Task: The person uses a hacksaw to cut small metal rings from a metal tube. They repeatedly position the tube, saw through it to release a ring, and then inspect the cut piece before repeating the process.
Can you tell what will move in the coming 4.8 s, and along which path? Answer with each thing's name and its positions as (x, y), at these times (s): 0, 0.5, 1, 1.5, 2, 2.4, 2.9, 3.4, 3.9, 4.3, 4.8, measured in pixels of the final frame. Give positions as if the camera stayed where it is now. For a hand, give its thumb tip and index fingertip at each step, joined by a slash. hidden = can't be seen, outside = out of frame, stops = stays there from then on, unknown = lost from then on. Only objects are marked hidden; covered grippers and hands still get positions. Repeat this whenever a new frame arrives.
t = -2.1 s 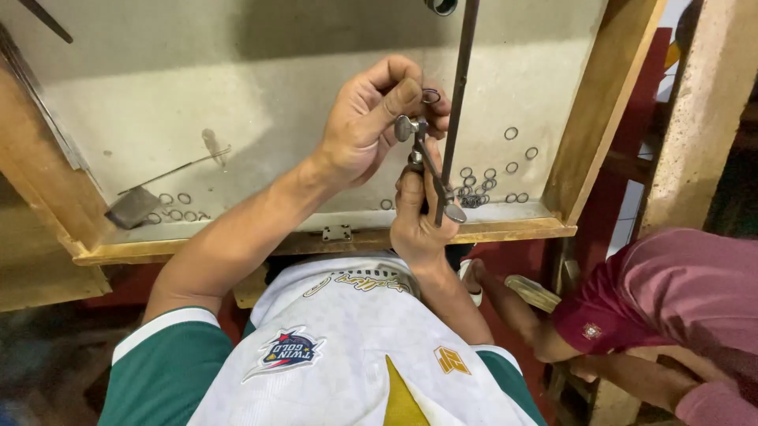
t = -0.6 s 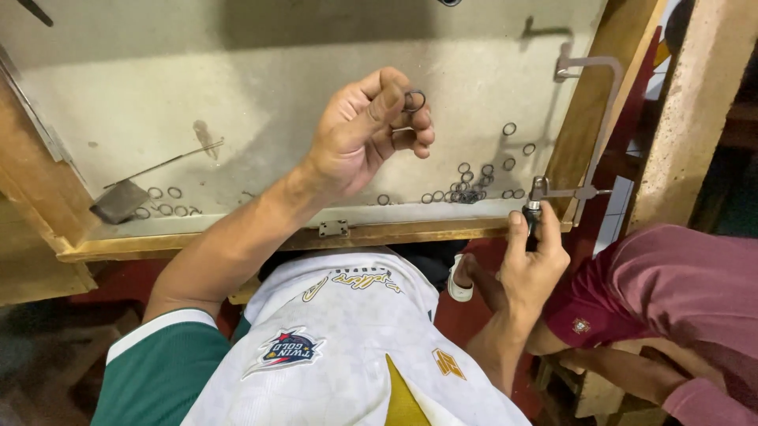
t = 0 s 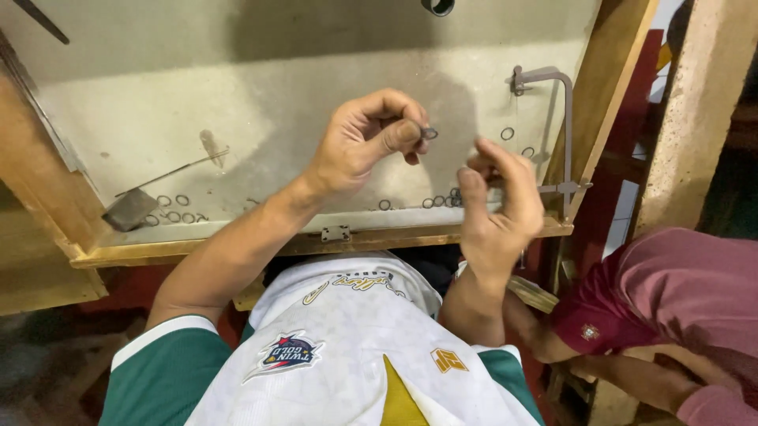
thin metal ring: (429, 133) (453, 131) (459, 141) (451, 148) (451, 158) (452, 168) (453, 181) (454, 188) (455, 192) (454, 174) (452, 163)
thick dark metal ring: hidden hidden (377, 2) (444, 153) (444, 161) (447, 169) (449, 183) (450, 190) (451, 193) (449, 176) (447, 164)
right hand: (469, 166)/(482, 146) (459, 132)/(463, 132) (468, 143)/(472, 138) (460, 147)/(465, 134) (443, 163)/(460, 144) (440, 167)/(457, 154) (442, 173)/(461, 165) (453, 172)/(463, 174) (455, 173)/(462, 175) (443, 176)/(459, 159) (443, 169)/(455, 148)

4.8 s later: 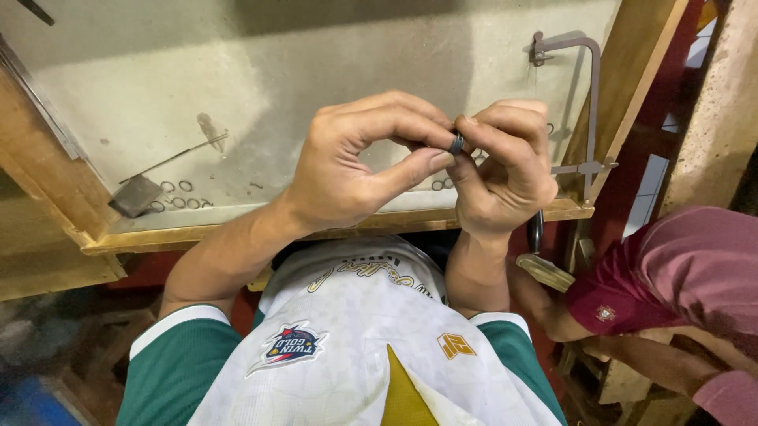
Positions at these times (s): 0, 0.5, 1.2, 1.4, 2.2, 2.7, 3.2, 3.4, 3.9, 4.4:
thin metal ring: (461, 142) (463, 173) hidden hidden hidden hidden hidden hidden hidden hidden
thick dark metal ring: (455, 143) (459, 176) (428, 118) (420, 110) hidden hidden hidden hidden hidden hidden
left hand: (446, 153)/(451, 144) (447, 178)/(456, 174) (422, 130)/(426, 123) (412, 120)/(418, 116) unknown
right hand: (451, 149)/(465, 125) (472, 151)/(474, 154) (486, 162)/(489, 145) (502, 157)/(507, 123) outside (434, 1)/outside outside outside outside outside

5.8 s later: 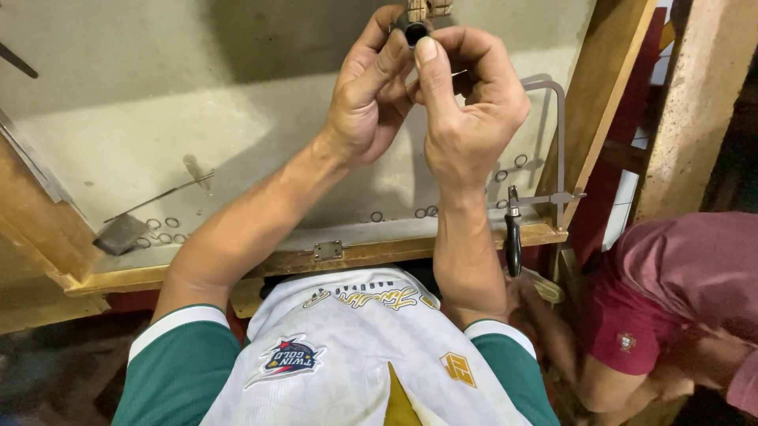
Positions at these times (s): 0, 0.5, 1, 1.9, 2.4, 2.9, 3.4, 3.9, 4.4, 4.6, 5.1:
jeweler's hacksaw with black handle: (561, 154) (561, 154) (561, 154) (561, 154) (561, 154) (563, 155) (517, 80) (505, 71) (441, 81) (445, 77) (494, 82)
right hand: (428, 42)/(430, 46) (429, 40)/(433, 42) (433, 36)/(435, 40) (431, 32)/(434, 37) (502, 160)/(518, 155) (510, 216)/(526, 214) (450, 126)/(465, 83) (449, 107)/(462, 70) (450, 102)/(469, 76) (451, 103)/(469, 74) (429, 130)/(447, 89)

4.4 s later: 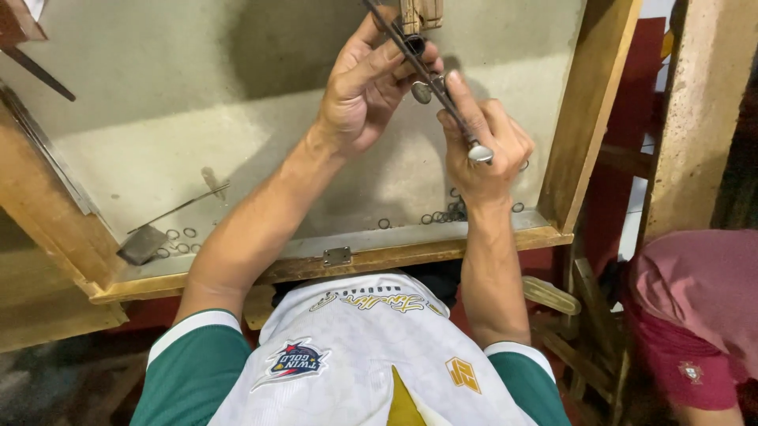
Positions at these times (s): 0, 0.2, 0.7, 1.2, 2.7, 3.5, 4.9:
jeweler's hacksaw with black handle: (436, 90) (440, 87) (485, 87) (444, 108) (423, 114) (419, 117) (424, 130)
left hand: (397, 49)/(399, 27) (398, 49)/(399, 32) (396, 44)/(399, 26) (394, 44)/(402, 18) (392, 42)/(412, 29) (374, 44)/(422, 37) (397, 45)/(406, 17)
right hand: (446, 109)/(461, 84) (446, 110)/(461, 82) (426, 135)/(440, 96) (414, 153)/(426, 122) (413, 157)/(420, 128) (410, 157)/(403, 149) (413, 172)/(424, 144)

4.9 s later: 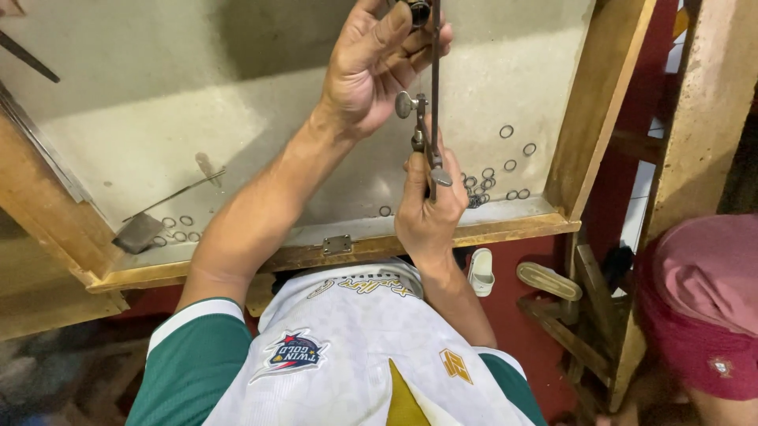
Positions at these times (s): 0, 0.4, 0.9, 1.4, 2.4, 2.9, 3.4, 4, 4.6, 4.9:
jeweler's hacksaw with black handle: (435, 112) (441, 85) (439, 99) (437, 118) (441, 69) (441, 78) (438, 94) (422, 132) (473, 149) (472, 144)
left hand: (404, 20)/outside (403, 17)/outside (404, 16)/outside (403, 18)/outside (400, 14)/outside (402, 13)/outside (404, 15)/outside (399, 68)/outside (395, 160)/(409, 141) (400, 154)/(405, 140)
right hand: (419, 158)/(431, 129) (417, 142)/(427, 112) (418, 149)/(430, 116) (418, 160)/(427, 128) (415, 125)/(426, 87) (417, 132)/(423, 100) (420, 149)/(419, 125) (414, 177)/(426, 150) (424, 212)/(430, 183) (424, 210)/(430, 180)

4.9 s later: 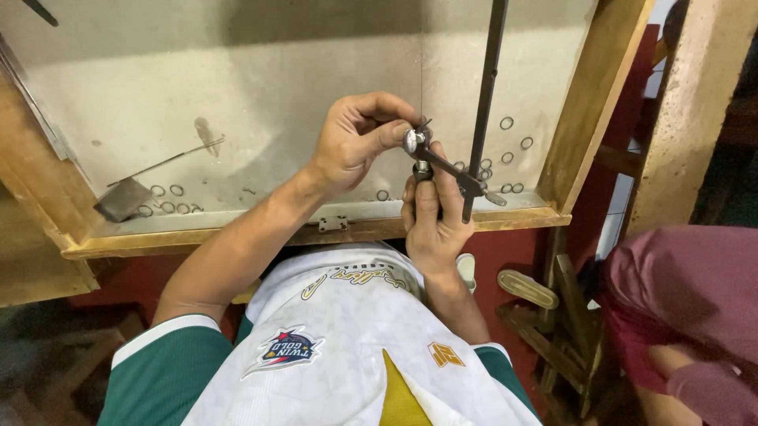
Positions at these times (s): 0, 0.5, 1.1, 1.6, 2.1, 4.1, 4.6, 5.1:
jeweler's hacksaw with black handle: (481, 118) (467, 122) (458, 123) (448, 129) (486, 112) (528, 111) stops
thin metal ring: (425, 123) (412, 108) (405, 115) (410, 124) (415, 124) (441, 105) (440, 121) (441, 129)
left hand: (409, 126)/(414, 113) (400, 113)/(406, 112) (395, 101)/(400, 111) (401, 106)/(396, 123) (403, 108)/(408, 125) unknown
right hand: (428, 184)/(437, 152) (418, 181)/(426, 151) (413, 176)/(422, 145) (412, 178)/(420, 145) (421, 183)/(416, 150) (446, 106)/(455, 93) (446, 120)/(454, 116) (440, 133)/(452, 117)

